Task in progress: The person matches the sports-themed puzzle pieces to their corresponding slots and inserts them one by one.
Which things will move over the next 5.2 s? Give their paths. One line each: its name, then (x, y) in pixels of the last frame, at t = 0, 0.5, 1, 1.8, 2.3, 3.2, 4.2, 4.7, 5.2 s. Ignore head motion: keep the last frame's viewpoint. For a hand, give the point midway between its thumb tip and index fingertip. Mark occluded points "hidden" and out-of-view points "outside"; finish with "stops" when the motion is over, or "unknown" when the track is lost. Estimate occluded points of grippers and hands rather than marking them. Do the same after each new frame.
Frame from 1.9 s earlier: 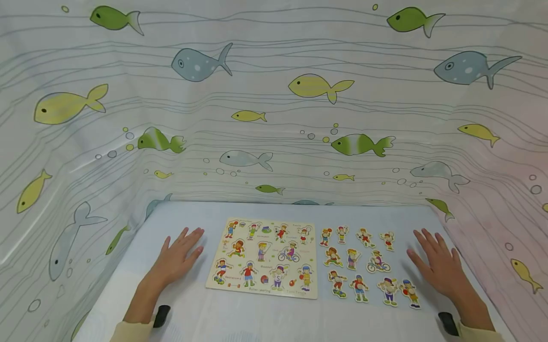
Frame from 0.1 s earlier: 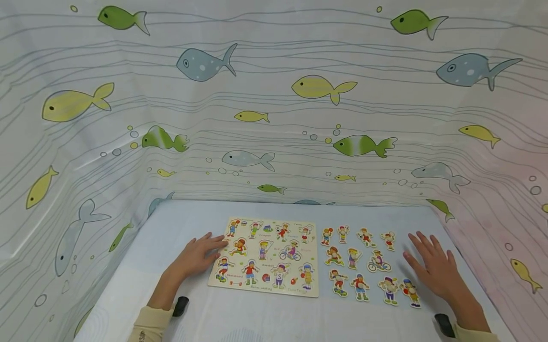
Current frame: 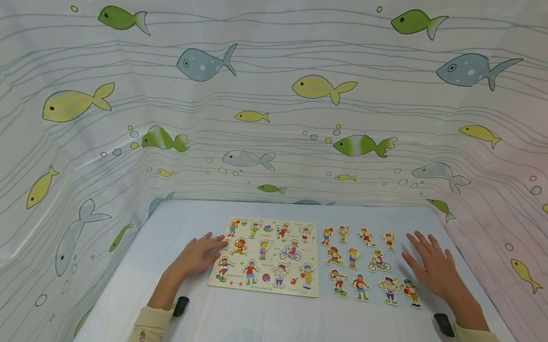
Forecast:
basketball player puzzle piece: (326, 237) (326, 237) (326, 237) (326, 237) (326, 237) (326, 237) (326, 235) (316, 232) (298, 230)
right hand: (401, 246) (386, 242) (367, 238) (346, 238) (336, 238) (323, 240) (322, 238) (311, 231) (293, 228)

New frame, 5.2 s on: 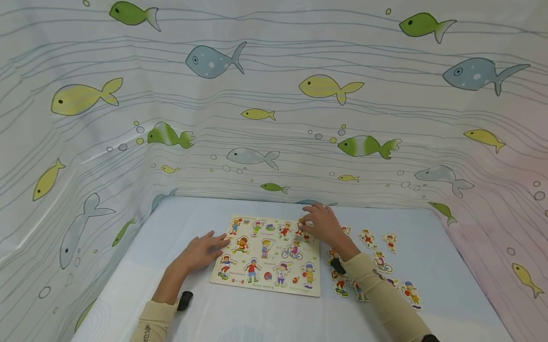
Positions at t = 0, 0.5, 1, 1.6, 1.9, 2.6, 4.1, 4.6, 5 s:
basketball player puzzle piece: (301, 230) (281, 227) (263, 227) (251, 226) (246, 226) (235, 227) stops
right hand: (296, 227) (275, 225) (257, 225) (246, 223) (240, 223) (230, 223) stops

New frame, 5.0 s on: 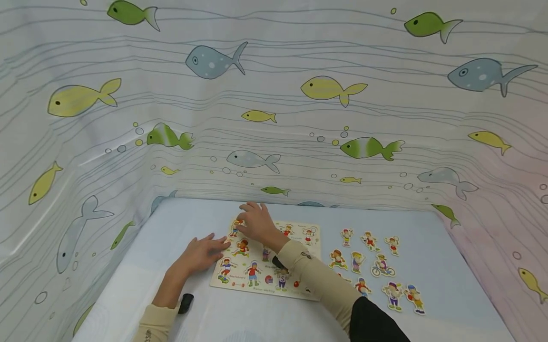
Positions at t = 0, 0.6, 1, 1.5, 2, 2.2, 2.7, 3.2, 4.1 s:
right hand: (231, 225) (245, 223) (256, 224) (277, 222) (294, 224) (301, 225) (316, 228) (330, 231) (342, 237)

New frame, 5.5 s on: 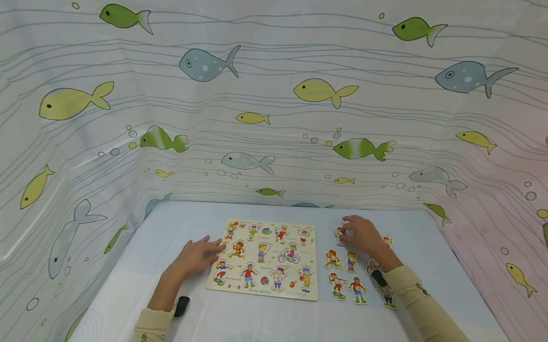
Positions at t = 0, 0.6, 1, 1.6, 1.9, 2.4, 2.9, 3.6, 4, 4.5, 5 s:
green-shirted child puzzle piece: (341, 236) (333, 233) (326, 231) (308, 231) (301, 231) (288, 232) (275, 232) (262, 231) (258, 232) (254, 232) (253, 232)
right hand: (336, 237) (328, 235) (321, 233) (303, 232) (295, 231) (281, 232) (268, 232) (257, 232) (252, 231) (248, 233) (246, 234)

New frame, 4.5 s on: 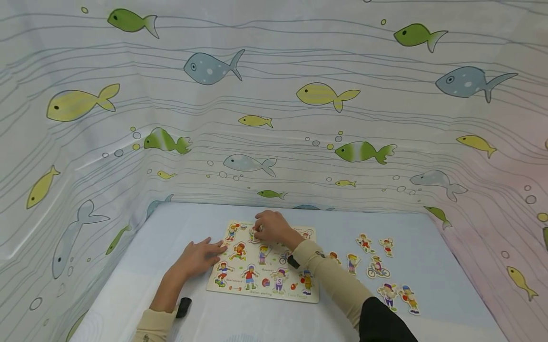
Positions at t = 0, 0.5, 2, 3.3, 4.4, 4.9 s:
right hand: (249, 234) (247, 235) (250, 232) (279, 232) (307, 234) (319, 233)

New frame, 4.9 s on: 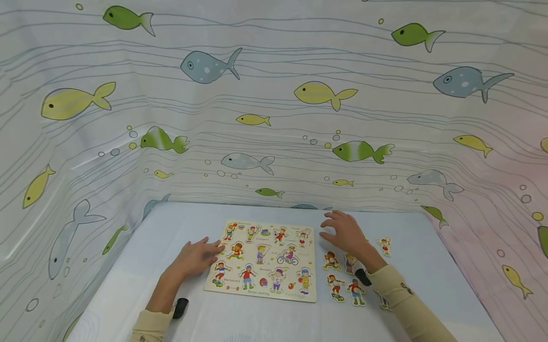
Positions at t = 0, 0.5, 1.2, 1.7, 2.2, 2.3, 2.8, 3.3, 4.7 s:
soccer player puzzle piece: (362, 242) (362, 242) (362, 242) (362, 242) (362, 242) (362, 242) (362, 241) (362, 240) (346, 235)
right hand: (317, 233) (331, 234) (348, 237) (356, 241) (358, 242) (358, 242) (358, 242) (359, 239) (341, 233)

